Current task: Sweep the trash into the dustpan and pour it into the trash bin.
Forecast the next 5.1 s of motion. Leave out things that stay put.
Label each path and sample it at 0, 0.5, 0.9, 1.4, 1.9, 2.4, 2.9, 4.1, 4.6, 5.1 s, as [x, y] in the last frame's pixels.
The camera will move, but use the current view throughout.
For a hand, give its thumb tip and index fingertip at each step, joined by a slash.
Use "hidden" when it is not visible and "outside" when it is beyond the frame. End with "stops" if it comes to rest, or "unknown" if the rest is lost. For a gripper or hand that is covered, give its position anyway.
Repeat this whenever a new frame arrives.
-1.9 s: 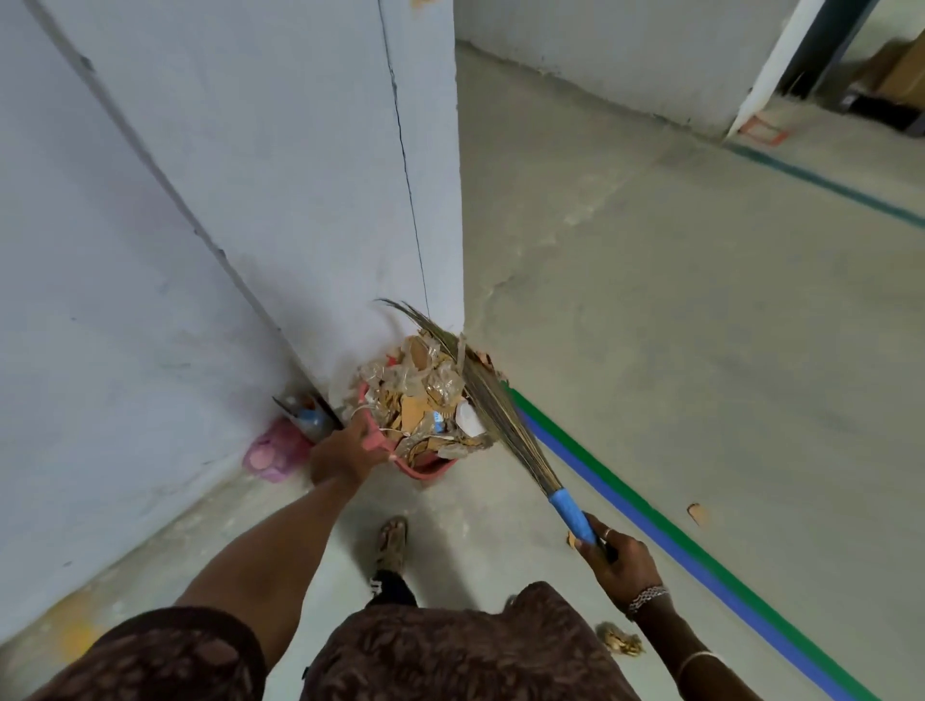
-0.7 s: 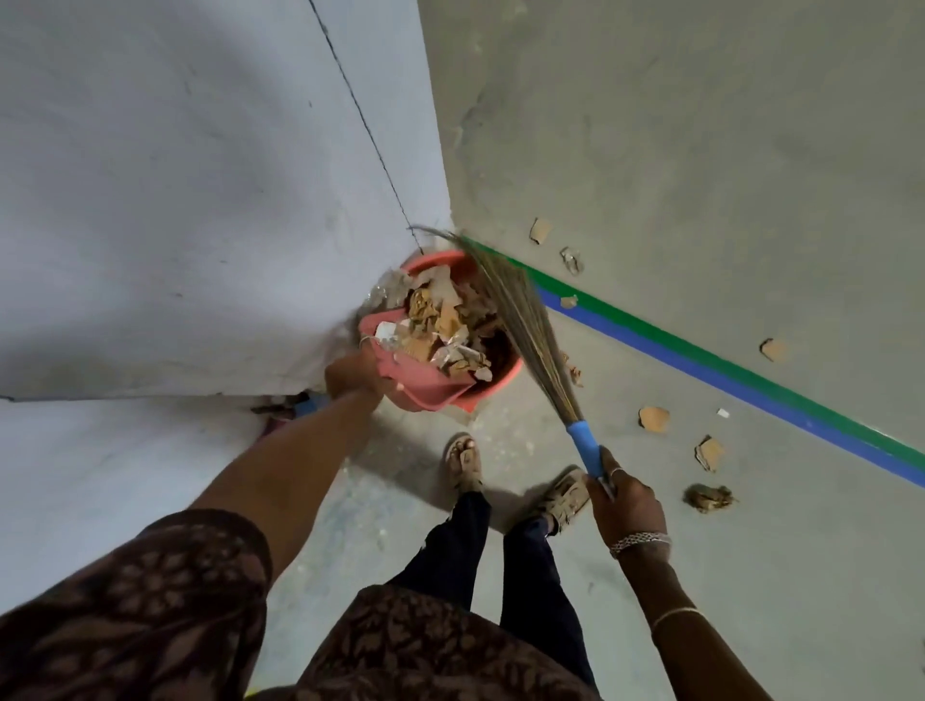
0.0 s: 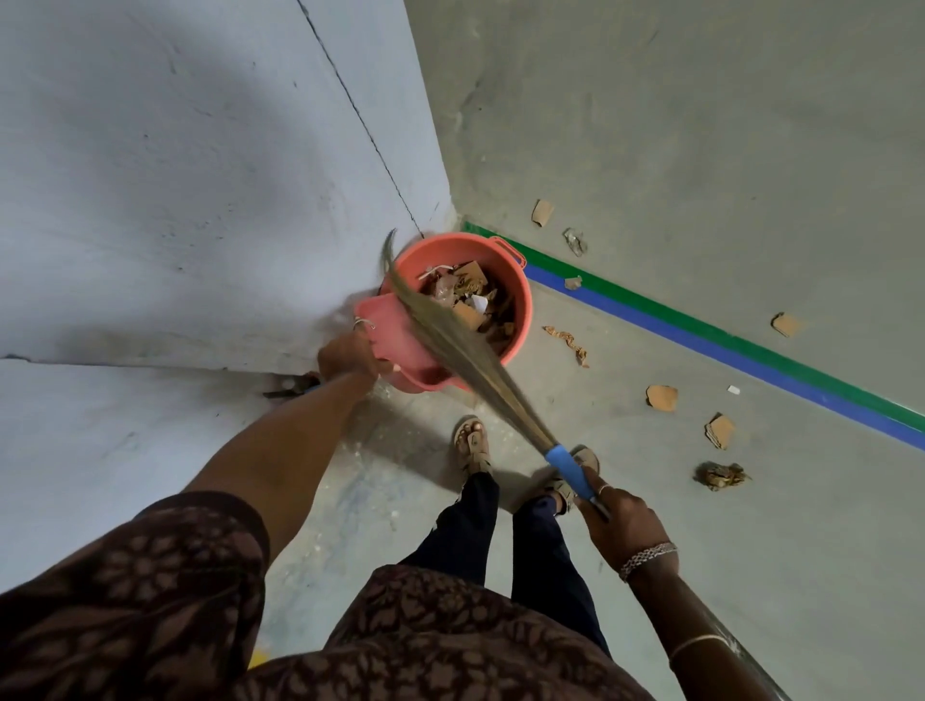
pink plastic dustpan: [400, 344] [405, 332] [467, 314] [518, 286] [535, 291] [551, 312] [515, 308] [496, 336] [522, 353] [549, 370]
grass broom with blue and steel handle: [538, 437] [578, 463] [672, 431] [634, 321] [616, 319] [732, 406] [614, 329] [616, 408] [594, 454] [689, 502]
left hand: [397, 360]/[368, 339] [396, 345]/[368, 322] [430, 345]/[408, 281] [491, 304]/[465, 253] [512, 300]/[475, 264] [514, 329]/[510, 278] [483, 330]/[470, 278] [460, 356]/[454, 299] unknown
right hand: [581, 501]/[587, 476] [634, 544]/[639, 501] [674, 515]/[696, 458] [627, 336]/[632, 322] [611, 310]/[608, 315] [721, 398]/[729, 401] [605, 335]/[617, 326] [590, 412]/[589, 415] [583, 480]/[594, 462] [662, 502]/[670, 495]

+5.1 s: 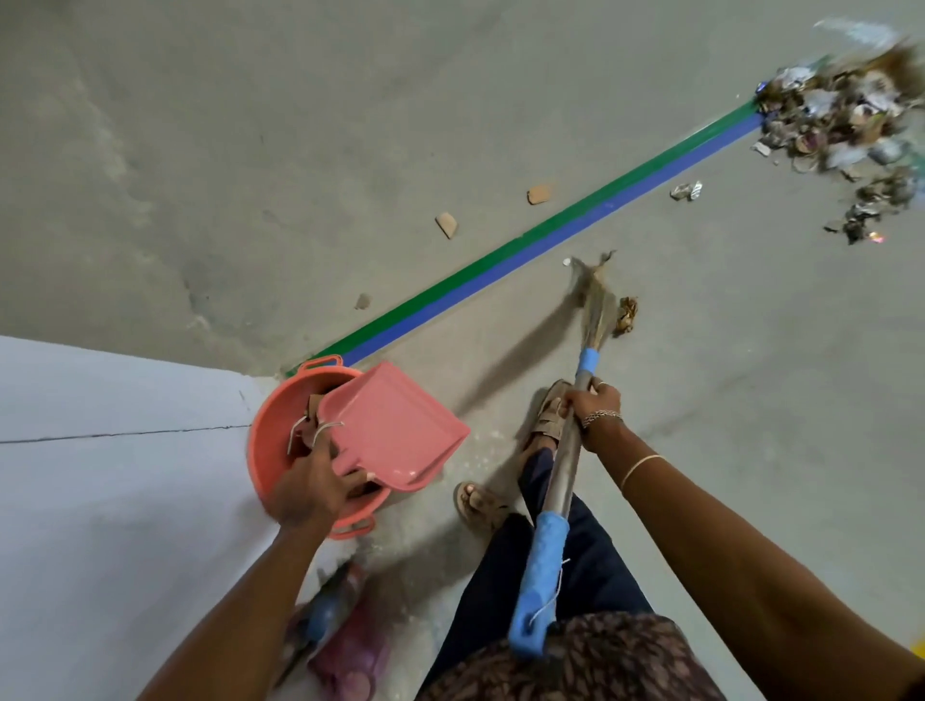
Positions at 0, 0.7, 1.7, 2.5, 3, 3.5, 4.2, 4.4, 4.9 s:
pink plastic dustpan: [392, 426] [364, 404] [401, 332] [432, 236] [442, 218] [493, 207] [528, 224] [548, 227] [641, 228]
grass broom with blue and steel handle: [582, 382] [437, 335] [577, 275] [562, 182] [621, 214] [659, 244] [651, 307] [684, 317] [804, 262]
left hand: [362, 460]/[342, 435] [356, 453]/[313, 426] [384, 373]/[350, 339] [415, 269]/[378, 241] [412, 242]/[391, 213] [463, 224]/[446, 187] [496, 236]/[487, 197] [518, 243]/[504, 203] [618, 252]/[591, 209]
right hand: [569, 404]/[570, 392] [447, 357]/[441, 328] [561, 290]/[578, 276] [550, 198]/[555, 194] [614, 242]/[620, 238] [643, 262]/[652, 263] [653, 337]/[658, 337] [681, 341]/[684, 347] [799, 300]/[810, 289]

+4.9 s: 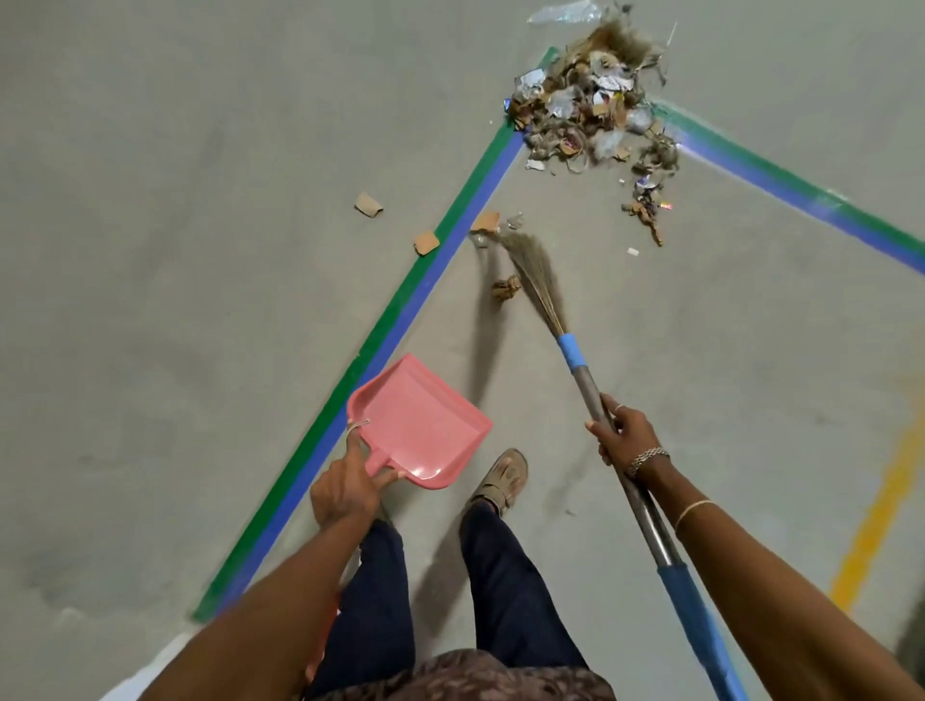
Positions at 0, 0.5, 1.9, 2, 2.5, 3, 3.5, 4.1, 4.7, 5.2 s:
pink plastic dustpan: [416, 422] [443, 396] [383, 282] [370, 270] [324, 271] [333, 245] [298, 255] [277, 266] [357, 233] [434, 202]
grass broom with blue and steel handle: [582, 376] [615, 414] [588, 276] [564, 255] [443, 274] [552, 218] [412, 222] [477, 200] [525, 281] [628, 212]
left hand: [402, 470]/[357, 430] [423, 435]/[377, 396] [354, 312]/[327, 274] [341, 298]/[316, 256] [303, 309]/[264, 290] [311, 280]/[269, 256] [274, 284]/[231, 253] [247, 297]/[208, 263] [329, 258]/[297, 222] [405, 221]/[373, 174]
right hand: [591, 426]/[600, 398] [640, 468]/[643, 438] [574, 335]/[578, 333] [554, 312]/[560, 302] [457, 302]/[461, 305] [545, 244]/[546, 248] [414, 261]/[422, 250] [454, 230]/[474, 230] [524, 315]/[534, 309] [617, 265]/[631, 246]

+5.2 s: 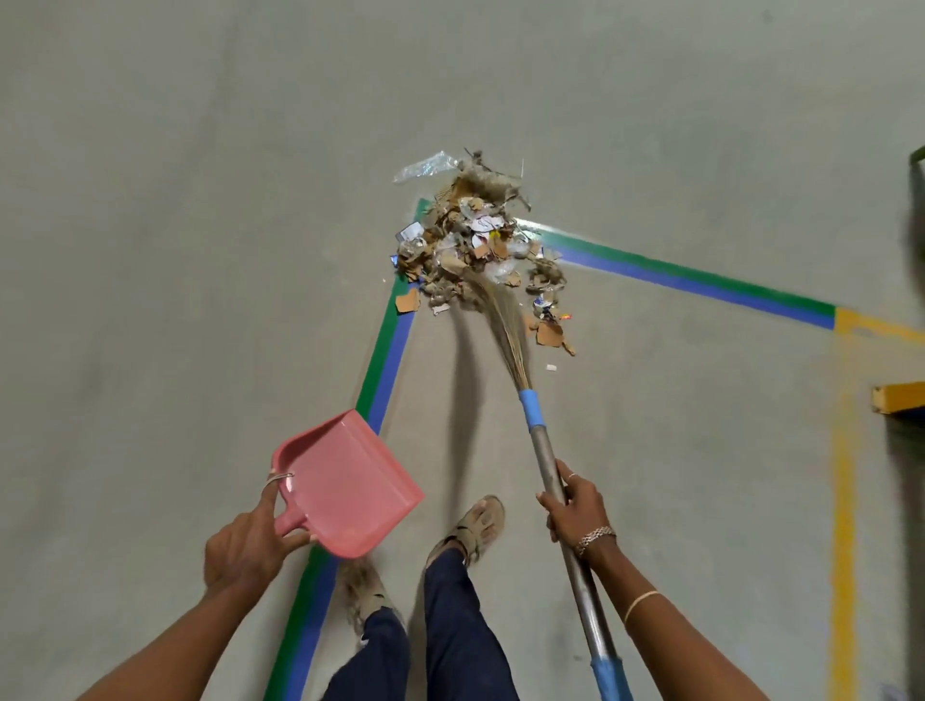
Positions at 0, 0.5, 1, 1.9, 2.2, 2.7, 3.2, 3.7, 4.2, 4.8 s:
pink plastic dustpan: [345, 484] [443, 399] [452, 370] [444, 371] [438, 409] [410, 432] [365, 432] [336, 414] [329, 374] [377, 295]
grass broom with blue and steel handle: [539, 432] [650, 465] [570, 387] [574, 448] [565, 423] [555, 510] [483, 438] [472, 402] [475, 335] [571, 222]
left hand: [319, 528]/[272, 476] [417, 432]/[375, 378] [429, 394]/[389, 345] [419, 400]/[377, 347] [411, 445]/[368, 387] [384, 471]/[337, 414] [343, 477]/[290, 426] [323, 455]/[268, 418] [317, 410]/[266, 390] [364, 321]/[315, 302]
right hand: [545, 497]/[552, 465] [633, 507]/[635, 498] [567, 435]/[567, 421] [571, 488]/[571, 484] [556, 478]/[553, 466] [545, 557]/[545, 555] [478, 488]/[478, 484] [485, 455]/[482, 433] [488, 369]/[496, 353] [593, 256]/[595, 273]

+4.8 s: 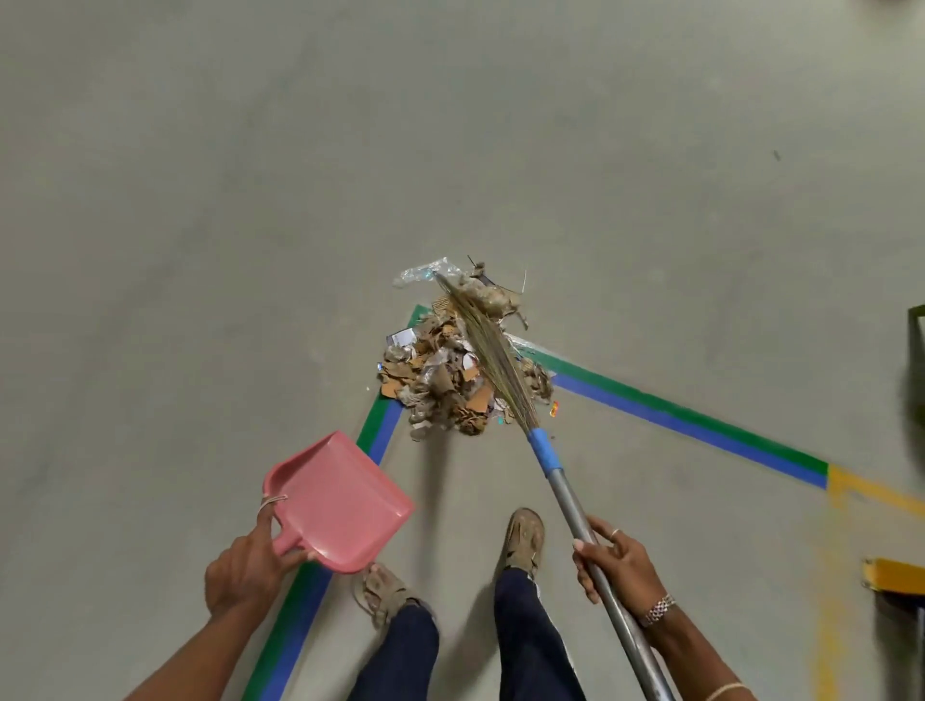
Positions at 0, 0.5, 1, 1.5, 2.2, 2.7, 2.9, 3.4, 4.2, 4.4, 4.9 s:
pink plastic dustpan: [337, 502] [441, 453] [504, 439] [431, 454] [424, 430] [439, 421] [440, 421] [440, 420] [467, 407] [469, 399] [452, 385]
grass broom with blue and steel handle: [554, 471] [658, 467] [684, 419] [624, 377] [580, 440] [604, 418] [593, 421] [554, 452] [589, 439] [595, 440] [612, 431]
heap of paper, cardboard and wrapper trash: [452, 361] [452, 361] [452, 361] [452, 361] [452, 361] [452, 361] [452, 361] [432, 376] [461, 369] [462, 361] [442, 336]
left hand: [314, 545]/[266, 505] [433, 489]/[374, 467] [511, 457]/[435, 460] [423, 489]/[385, 469] [420, 447]/[384, 440] [437, 434]/[398, 425] [435, 442]/[403, 424] [445, 433]/[410, 415] [464, 419]/[435, 420] [465, 413]/[436, 414] [441, 404]/[389, 374]
right hand: [570, 547]/[574, 525] [675, 510]/[667, 496] [719, 483]/[711, 467] [629, 402]/[636, 397] [595, 467]/[593, 461] [610, 436]/[615, 434] [601, 444]/[604, 432] [591, 481]/[586, 461] [622, 485]/[622, 465] [628, 492]/[627, 472] [658, 497]/[658, 474]

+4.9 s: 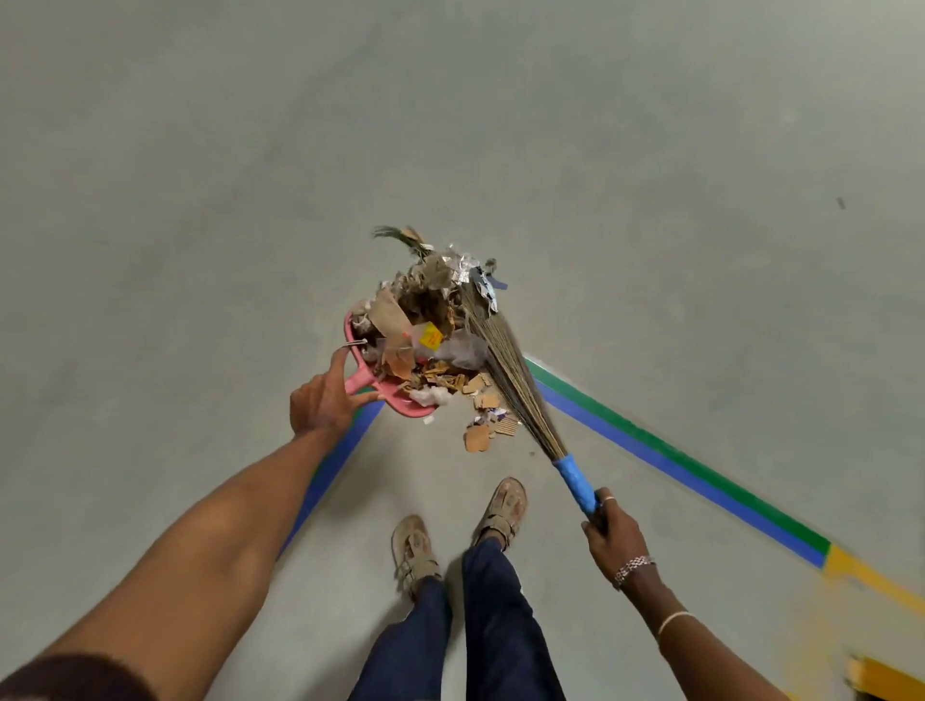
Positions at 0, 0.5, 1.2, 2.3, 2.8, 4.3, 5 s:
pink plastic dustpan: [400, 376] [359, 394] [352, 542] outside outside outside outside
grass broom with blue and steel handle: [556, 454] [569, 459] [596, 506] outside outside outside outside
heap of paper, cardboard and wrapper trash: [422, 330] [393, 319] [352, 405] outside outside outside outside
left hand: [384, 392]/[342, 354] [347, 424]/[289, 379] [349, 590]/[248, 566] outside outside unknown
right hand: [587, 530]/[591, 506] [622, 547]/[626, 517] [664, 572]/[675, 550] outside outside outside outside

